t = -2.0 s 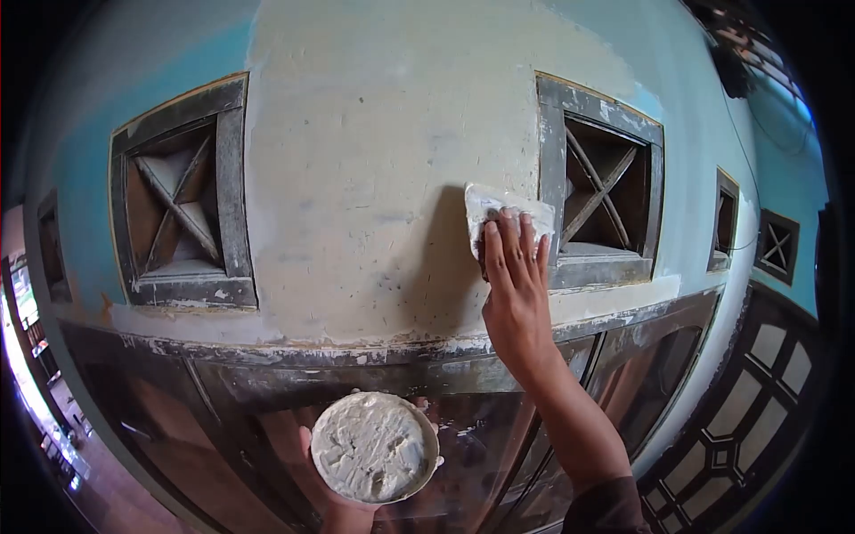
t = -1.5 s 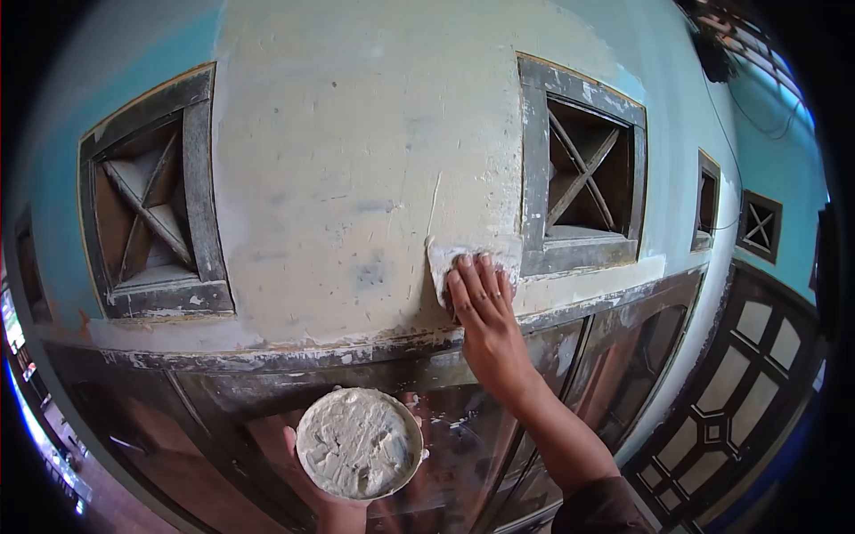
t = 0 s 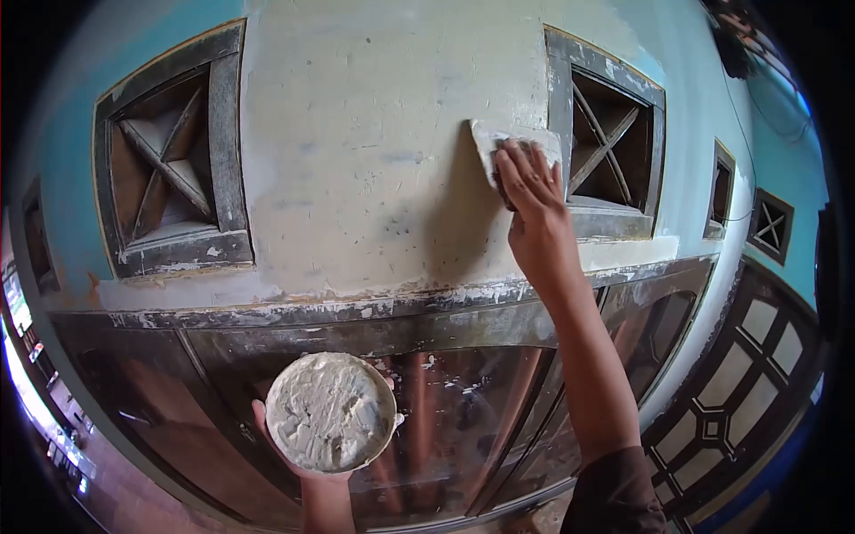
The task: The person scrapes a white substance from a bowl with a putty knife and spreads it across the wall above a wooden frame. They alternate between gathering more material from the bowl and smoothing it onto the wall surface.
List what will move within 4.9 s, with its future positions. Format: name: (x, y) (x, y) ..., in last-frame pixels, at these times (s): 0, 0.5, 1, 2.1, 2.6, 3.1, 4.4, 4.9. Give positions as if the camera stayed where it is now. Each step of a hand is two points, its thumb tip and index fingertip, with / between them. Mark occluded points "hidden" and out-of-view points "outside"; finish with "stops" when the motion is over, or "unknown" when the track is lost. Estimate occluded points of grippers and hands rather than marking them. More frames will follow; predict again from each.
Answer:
round bowl of white putty: (331, 413) (320, 411) (310, 413) (270, 427) (263, 428) (262, 427) (265, 424) (296, 411)
flat red putty scraper: (516, 155) (543, 167) (541, 223) (480, 284) (446, 301) (439, 245) (502, 295) (535, 169)
left hand: (249, 408)/(302, 364) (245, 403)/(292, 360) (240, 404)/(289, 363) (210, 421)/(256, 378) (201, 427)/(240, 382) (200, 424)/(245, 378) (200, 421)/(250, 372) (221, 404)/(274, 360)
right hand: (527, 212)/(501, 163) (554, 220)/(530, 171) (547, 275)/(526, 227) (497, 325)/(468, 279) (455, 338)/(428, 297) (453, 291)/(415, 247) (506, 326)/(485, 296) (545, 213)/(519, 171)

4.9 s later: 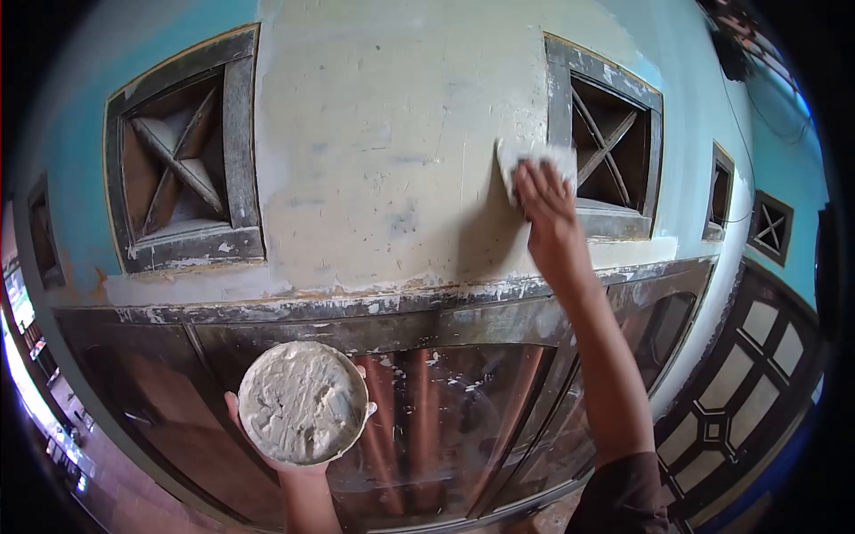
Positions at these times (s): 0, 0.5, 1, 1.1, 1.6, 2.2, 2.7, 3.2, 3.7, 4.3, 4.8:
round bowl of white putty: (303, 403) (316, 399) (329, 395) (332, 394) (298, 403) (271, 409) (278, 404) (403, 432) (465, 441) (491, 444) (491, 442)
flat red putty scraper: (536, 171) (559, 175) (545, 231) (541, 158) (496, 248) (431, 291) (435, 254) (488, 380) (521, 387) (527, 395) (561, 386)
right hand: (545, 214)/(520, 173) (563, 230)/(545, 182) (554, 276)/(533, 233) (555, 210)/(530, 162) (511, 298)/(487, 254) (433, 337)/(415, 288) (433, 304)/(409, 253) (507, 407)/(498, 384) (535, 401)/(528, 387) (554, 415)/(532, 393) (580, 402)/(565, 381)

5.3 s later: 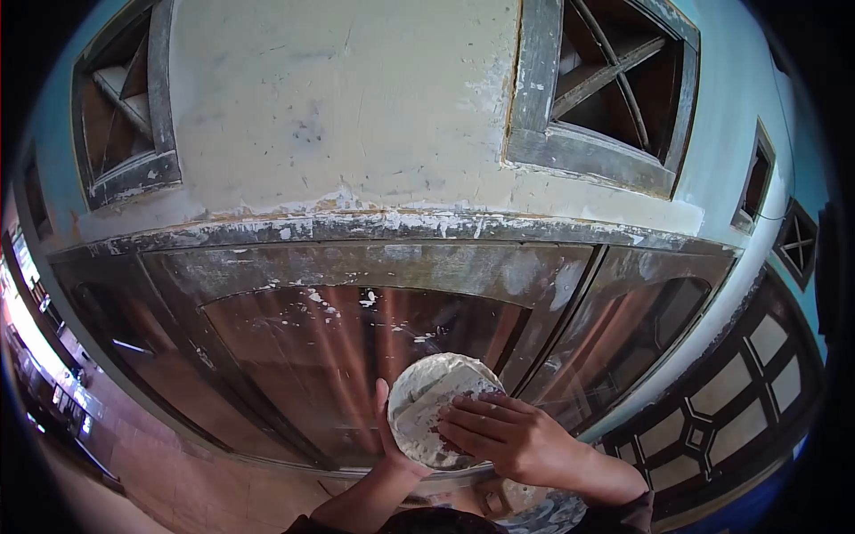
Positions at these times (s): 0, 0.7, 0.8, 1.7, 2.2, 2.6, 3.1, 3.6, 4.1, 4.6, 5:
round bowl of white putty: (446, 411) (432, 403) (427, 401) (407, 388) (396, 389) (396, 396) (398, 396) (384, 392) (345, 374) (224, 332) (86, 233)
flat red putty scraper: (457, 414) (450, 409) (446, 411) (420, 376) (412, 401) (419, 409) (406, 401) (407, 395) (401, 299) (224, 286) outside
left hand: (373, 382)/(445, 366) (361, 379)/(423, 359) (357, 378)/(419, 358) (325, 416)/(381, 353) (318, 404)/(377, 354) (317, 400)/(379, 356) (320, 404)/(384, 359) (308, 399)/(362, 352) (254, 376)/(316, 318) (152, 342)/(199, 277) (35, 278)/(66, 202)
right hand: (474, 451)/(447, 423) (474, 450)/(446, 426) (468, 451)/(442, 428) (440, 419)/(419, 382) (440, 441)/(409, 415) (455, 442)/(414, 423) (436, 436)/(402, 415) (455, 412)/(418, 393) (434, 327)/(425, 315) (264, 317)/(218, 294) outside

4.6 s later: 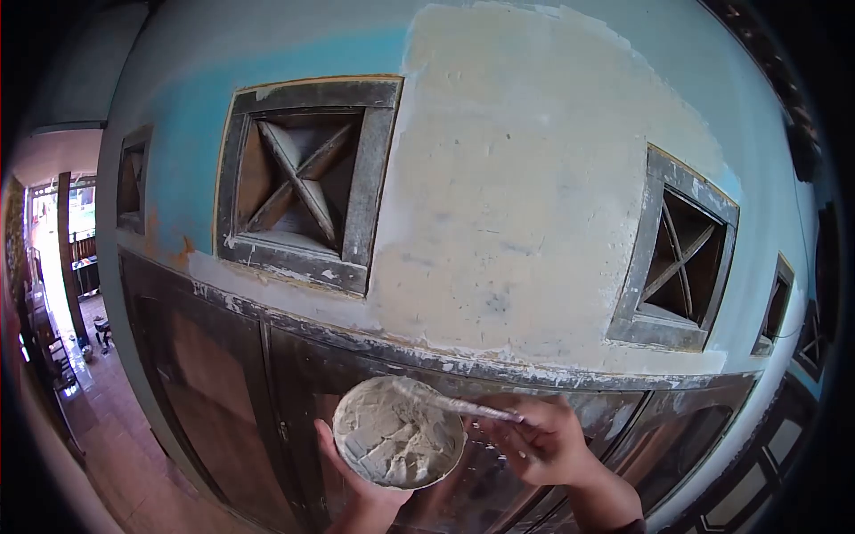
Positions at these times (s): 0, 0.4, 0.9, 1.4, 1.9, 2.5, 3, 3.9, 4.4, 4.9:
round bowl of white putty: (398, 431) (276, 306) (160, 272) (162, 281) (183, 283) (182, 274) (194, 282) (227, 289) (204, 297) (204, 297)
flat red putty scraper: (468, 407) (516, 144) (506, 21) (476, 37) (471, 69) (462, 62) (469, 54) (458, 119) (473, 80) (480, 56)
left hand: (311, 422)/(378, 383) (181, 308)/(246, 258) (86, 285)/(131, 233) (97, 295)/(135, 248) (116, 293)/(159, 251) (111, 284)/(153, 239) (121, 286)/(169, 245) (146, 292)/(196, 247) (127, 302)/(174, 257) (128, 305)/(170, 259)
right hand: (492, 429)/(471, 413) (560, 191)/(529, 145) (519, 57)/(488, 28) (478, 56)/(451, 38) (471, 88)/(452, 82) (468, 90)/(439, 73) (466, 76)/(441, 53) (450, 146)/(436, 127) (459, 105)/(447, 93) (471, 84)/(452, 67)

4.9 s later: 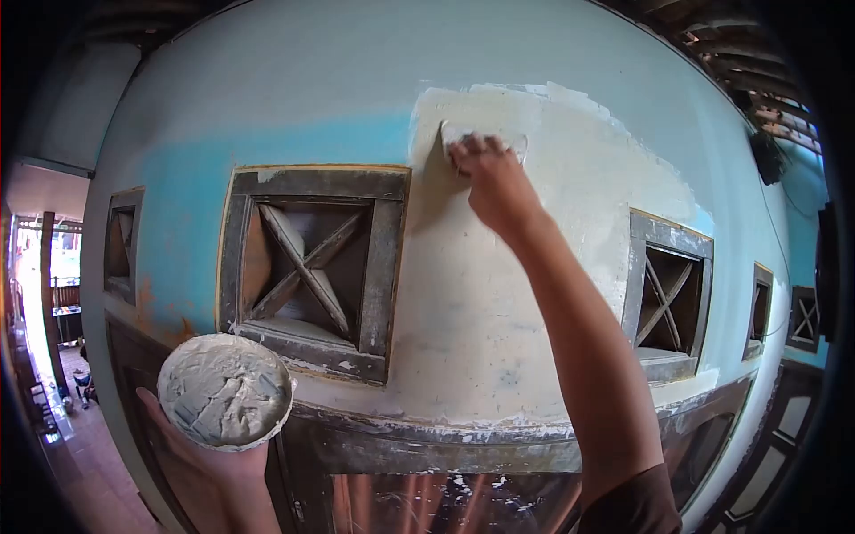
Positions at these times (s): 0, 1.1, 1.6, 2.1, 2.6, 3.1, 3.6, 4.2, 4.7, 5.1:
round bowl of white putty: (224, 391) (235, 406) (343, 471) (473, 511) outside outside outside outside outside outside
flat red putty scraper: (482, 146) (470, 153) (485, 336) (546, 442) (555, 478) (536, 510) (524, 510) (511, 511) (485, 528) (490, 531)
left hand: (143, 396)/(183, 350) (155, 409)/(196, 366) (253, 465)/(315, 423) (384, 498)/(460, 464) (393, 522)/(461, 496) outside/(437, 507) unknown
right hand: (474, 174)/(455, 157) (466, 180)/(446, 161) (514, 366)/(490, 337) (564, 457)/(555, 445) (572, 491)/(562, 473) (548, 501)/(537, 487) (537, 508)/(532, 493) (524, 508)/(510, 492) (510, 533)/(484, 516) outside

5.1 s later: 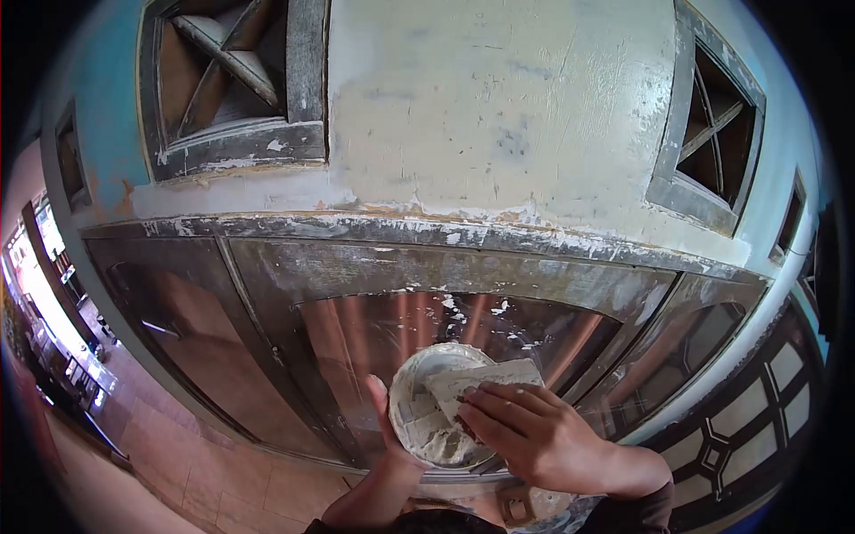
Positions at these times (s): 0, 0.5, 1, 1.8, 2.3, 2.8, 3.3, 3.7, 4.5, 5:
round bowl of white putty: (450, 406) (446, 396) (450, 391) (511, 388) (548, 386) (570, 387) (586, 387) (575, 383) (399, 390) (132, 420)
flat red putty scraper: (484, 392) (477, 404) (484, 390) (538, 404) (627, 373) (651, 341) (662, 332) (653, 352) (522, 282) (275, 251)
left hand: (357, 380)/(436, 357) (353, 374)/(436, 345) (359, 370)/(444, 335) (425, 366)/(503, 338) (472, 365)/(542, 341) (500, 366)/(567, 343) (530, 359)/(586, 343) (505, 360)/(570, 340) (307, 386)/(380, 339) (87, 461)/(84, 389)
right hand: (492, 440)/(471, 409) (502, 453)/(462, 426) (509, 445)/(475, 421) (562, 447)/(537, 424) (632, 394)/(630, 377) (677, 348)/(667, 324) (675, 348)/(667, 326) (668, 371)/(664, 354) (502, 345)/(504, 302) (262, 315)/(242, 269)

